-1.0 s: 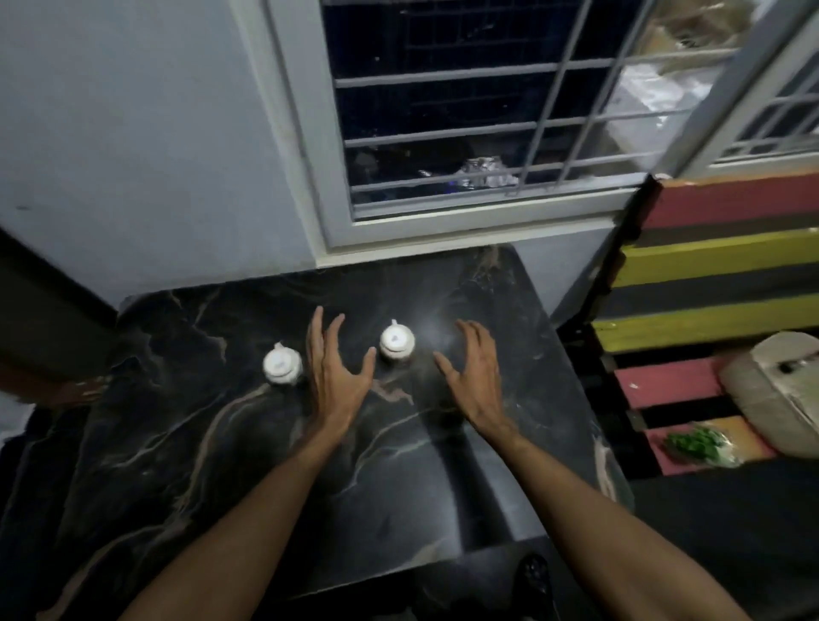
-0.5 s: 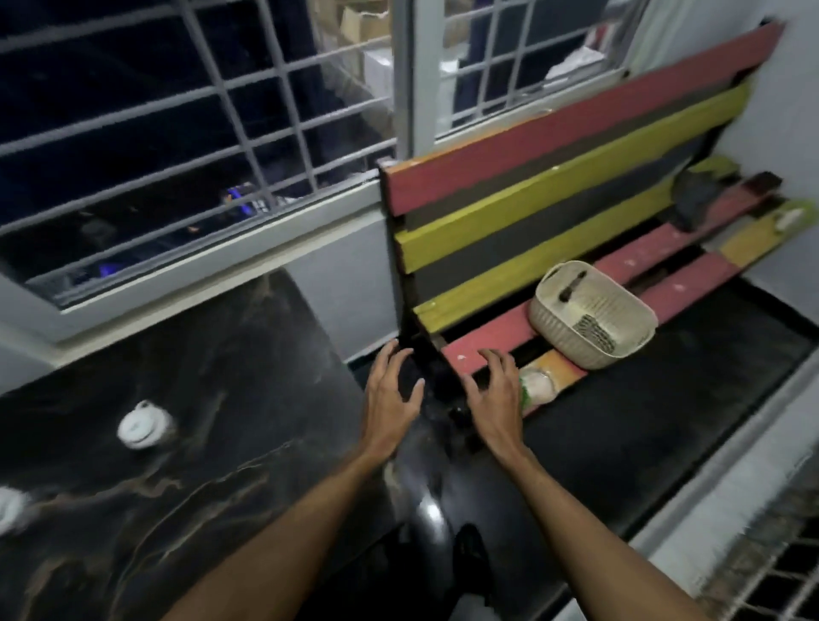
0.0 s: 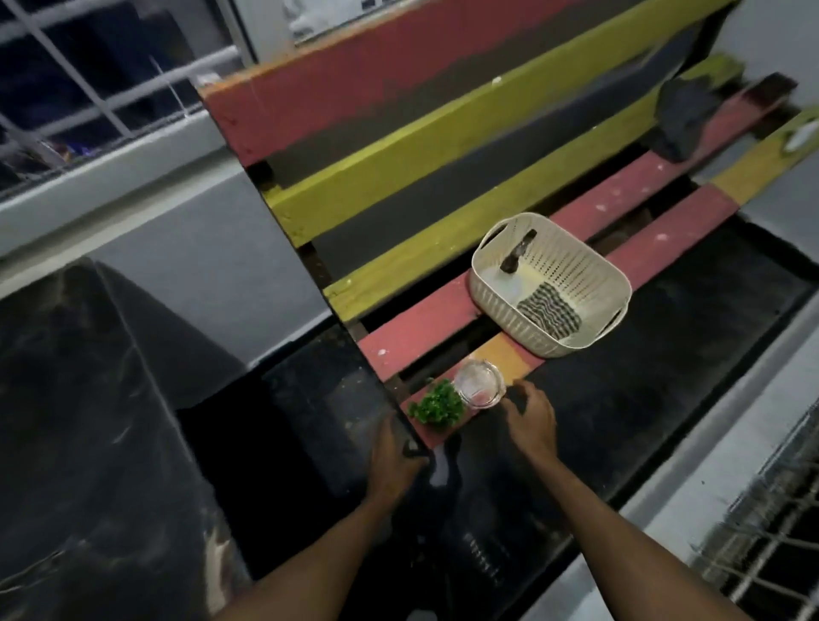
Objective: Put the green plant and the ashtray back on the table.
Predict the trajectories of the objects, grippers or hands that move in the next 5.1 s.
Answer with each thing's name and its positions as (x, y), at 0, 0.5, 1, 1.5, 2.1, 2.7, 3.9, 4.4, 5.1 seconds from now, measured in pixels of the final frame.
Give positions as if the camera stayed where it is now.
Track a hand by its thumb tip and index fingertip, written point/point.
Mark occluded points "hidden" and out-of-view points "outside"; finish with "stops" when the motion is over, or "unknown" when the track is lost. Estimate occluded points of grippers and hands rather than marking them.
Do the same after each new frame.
small green potted plant: (438, 406) (438, 399) (447, 397) (443, 395) (159, 420) outside outside outside outside
clear glass ashtray: (479, 384) (480, 382) (480, 387) (483, 388) (291, 418) outside outside outside outside
left hand: (425, 463)/(405, 419) (466, 413)/(426, 382) (468, 417)/(429, 380) (459, 410)/(432, 390) (188, 461)/(152, 415) outside outside outside outside
right hand: (503, 404)/(511, 387) (491, 397)/(494, 388) (497, 402)/(496, 387) (498, 402)/(499, 390) (334, 432)/(330, 408) outside outside outside outside

